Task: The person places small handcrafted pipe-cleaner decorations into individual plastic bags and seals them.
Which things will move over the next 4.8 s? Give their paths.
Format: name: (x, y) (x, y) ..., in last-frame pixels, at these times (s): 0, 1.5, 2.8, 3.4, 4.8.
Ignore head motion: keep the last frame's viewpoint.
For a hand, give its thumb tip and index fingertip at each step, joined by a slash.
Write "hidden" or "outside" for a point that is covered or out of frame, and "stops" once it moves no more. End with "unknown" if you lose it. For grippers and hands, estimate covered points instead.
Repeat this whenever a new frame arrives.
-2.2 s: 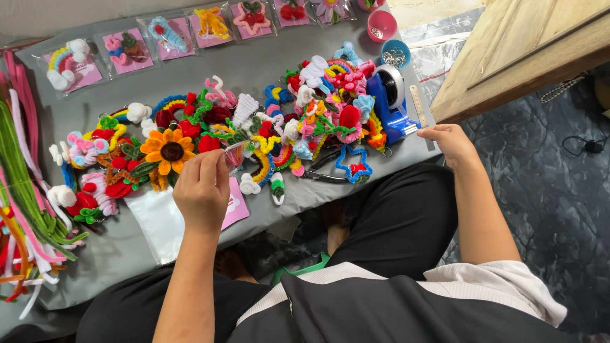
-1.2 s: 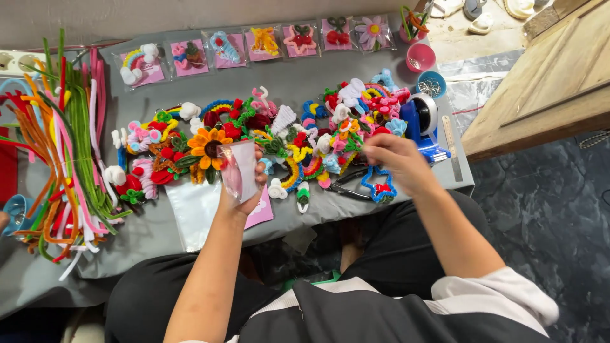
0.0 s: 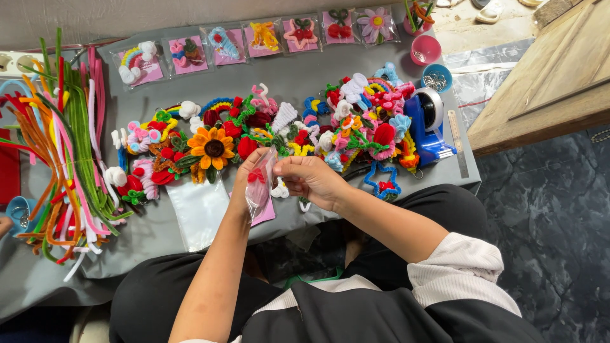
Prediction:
clear bag with pink decoration and red bow: (259, 183) (285, 166) (291, 159) (296, 159) (285, 175)
left hand: (270, 161)/(272, 154) (258, 156)/(262, 156) (284, 167)/(280, 166) (279, 166)/(280, 162) (279, 170)/(270, 171)
right hand: (277, 171)/(277, 171) (305, 143)/(302, 151) (311, 160)/(309, 140) (316, 136)/(315, 140) (305, 150)/(310, 156)

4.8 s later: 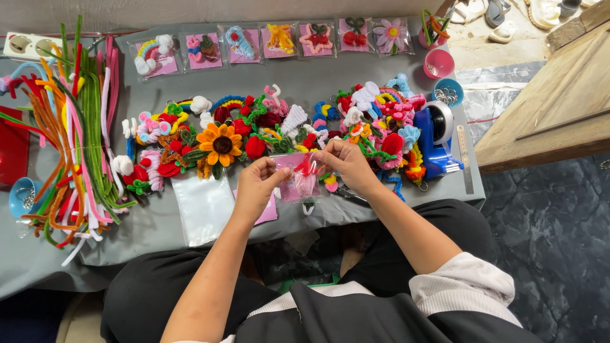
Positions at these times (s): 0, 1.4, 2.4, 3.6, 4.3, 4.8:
clear bag with pink decoration and red bow: (296, 175) (305, 174) (292, 159) (177, 73) (178, 78) (174, 79)
left hand: (291, 170)/(281, 170) (279, 157)/(285, 171) (273, 154)/(273, 154) (159, 64)/(158, 64) (165, 55)/(139, 58) (161, 55)/(131, 47)
right hand: (318, 152)/(322, 159) (326, 146)/(323, 154) (326, 142)/(325, 142) (350, 176)/(340, 171) (340, 173)/(332, 170) (334, 176)/(329, 173)

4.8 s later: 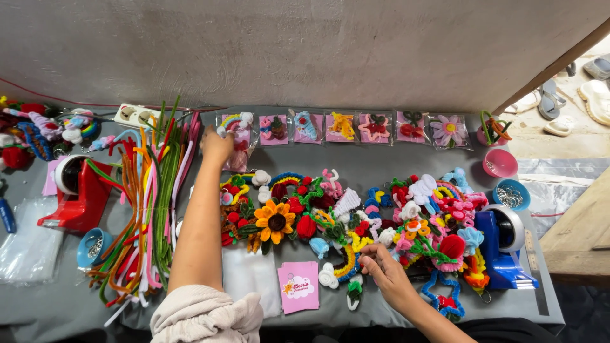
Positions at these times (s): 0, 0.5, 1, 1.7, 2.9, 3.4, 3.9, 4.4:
clear bag with pink decoration and red bow: (236, 152) (232, 163) (234, 174) stops
clear plastic bag: (251, 276) (251, 276) (251, 276) (251, 276) (308, 270) (326, 284) (337, 291) (330, 291)
pink logo card: (298, 287) (298, 287) (298, 287) (291, 299) (358, 285) (400, 217) (368, 229) (351, 258)
left hand: (231, 134)/(210, 127) (231, 171)/(223, 157) (223, 256)/(221, 256) (230, 267)/(219, 265) (291, 260)/(300, 258) (313, 268)/(316, 269) (326, 276)/(324, 273) (323, 274)/(321, 271)
right hand: (366, 258)/(361, 253) (352, 266)/(353, 256) (340, 275)/(345, 263) (306, 287)/(314, 266) (379, 260)/(377, 257) (425, 211)/(424, 215) (398, 228)/(398, 223) (380, 249)/(379, 242)

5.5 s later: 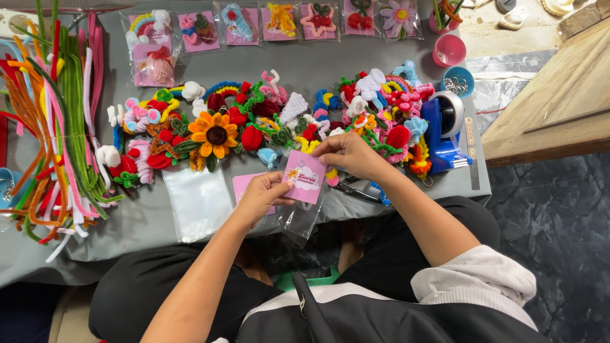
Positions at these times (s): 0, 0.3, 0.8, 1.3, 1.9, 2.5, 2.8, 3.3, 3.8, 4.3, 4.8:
clear plastic bag: (300, 206) (300, 201) (297, 197) (299, 193) (298, 198) (266, 163) (257, 151) stops
pink logo card: (304, 176) (300, 175) (296, 189) (297, 193) (295, 201) (265, 170) (256, 157) (257, 157) (257, 158) (260, 160) (262, 155)
white pipe-cleaner cloud with colorful strands: (371, 83) (371, 83) (371, 83) (371, 83) (371, 83) (371, 83) (371, 83) (371, 83) (370, 81) (388, 60) (326, 125)
left hand: (293, 183)/(295, 182) (291, 180)/(293, 176) (291, 191)/(292, 185) (290, 196)/(291, 190) (288, 192)/(291, 189) (257, 161)/(260, 159) (246, 151)/(251, 147) (246, 151)/(251, 147) (247, 152)/(251, 151) (250, 155)/(255, 150) (251, 151)/(259, 137)
right hand: (323, 159)/(314, 155) (318, 165)/(310, 152) (317, 177)/(309, 165) (318, 180)/(310, 171) (317, 188)/(308, 179) (354, 108)/(347, 95) (409, 74)/(406, 65) (395, 96)/(395, 87) (373, 102)/(383, 92) (406, 64)/(405, 67) (345, 111)/(344, 114)

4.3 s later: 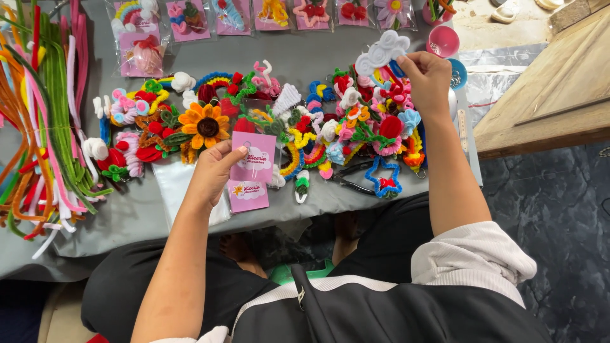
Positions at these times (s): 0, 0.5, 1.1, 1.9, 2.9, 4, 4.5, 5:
clear plastic bag: (254, 149) (252, 148) (264, 166) (243, 184) (212, 190) stops
pink logo card: (253, 157) (254, 156) (271, 177) (244, 185) (212, 196) stops
white pipe-cleaner cloud with colorful strands: (383, 54) (321, 121) (283, 135) (303, 123) (299, 131) (286, 151) (282, 154) (276, 155)
left hand: (243, 151)/(248, 147) (244, 148)/(252, 134) (280, 154)/(278, 147) (244, 175)/(233, 166) (273, 157)/(273, 155) (272, 151)/(276, 148) (281, 156)/(278, 151) (272, 150)/(269, 151)
right hand: (401, 59)/(400, 62) (340, 106)/(338, 110) (298, 137)/(300, 125) (313, 127)/(317, 121) (310, 130)/(316, 126) (295, 155)/(304, 149) (292, 157)/(300, 152) (293, 159)/(299, 163)

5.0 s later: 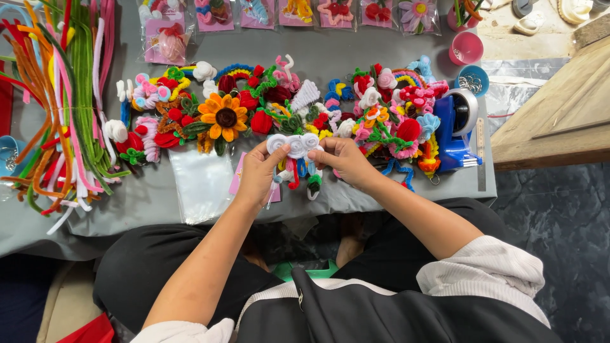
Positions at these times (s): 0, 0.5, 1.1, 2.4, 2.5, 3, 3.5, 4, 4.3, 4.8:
clear plastic bag: (239, 171) (239, 171) (239, 171) (239, 171) (239, 171) (239, 171) (239, 171) (255, 172) (272, 158) (288, 166)
pink logo card: (239, 174) (239, 174) (239, 174) (239, 174) (239, 174) (239, 174) (239, 174) (239, 174) (270, 164) (287, 171)
white pipe-cleaner cloud with colorful strands: (295, 148) (296, 147) (313, 130) (309, 169) (309, 167) (315, 141) (330, 127) (330, 128) (339, 119) (315, 123)
left hand: (289, 144)/(285, 145) (290, 143)/(288, 143) (308, 167)/(305, 162) (298, 174)/(297, 172) (298, 174)/(294, 170) (256, 135)/(253, 137) (239, 142)/(235, 136) (245, 142)/(241, 139) (258, 137)/(256, 138) (277, 138)/(278, 138)
right hand: (309, 155)/(314, 159) (309, 150)/(310, 150) (328, 131)/(330, 137) (323, 166)/(323, 158) (320, 172)/(322, 155) (325, 148)/(324, 137) (329, 135)/(332, 125) (330, 136)/(334, 125) (343, 124)/(345, 123) (313, 143)/(309, 141)

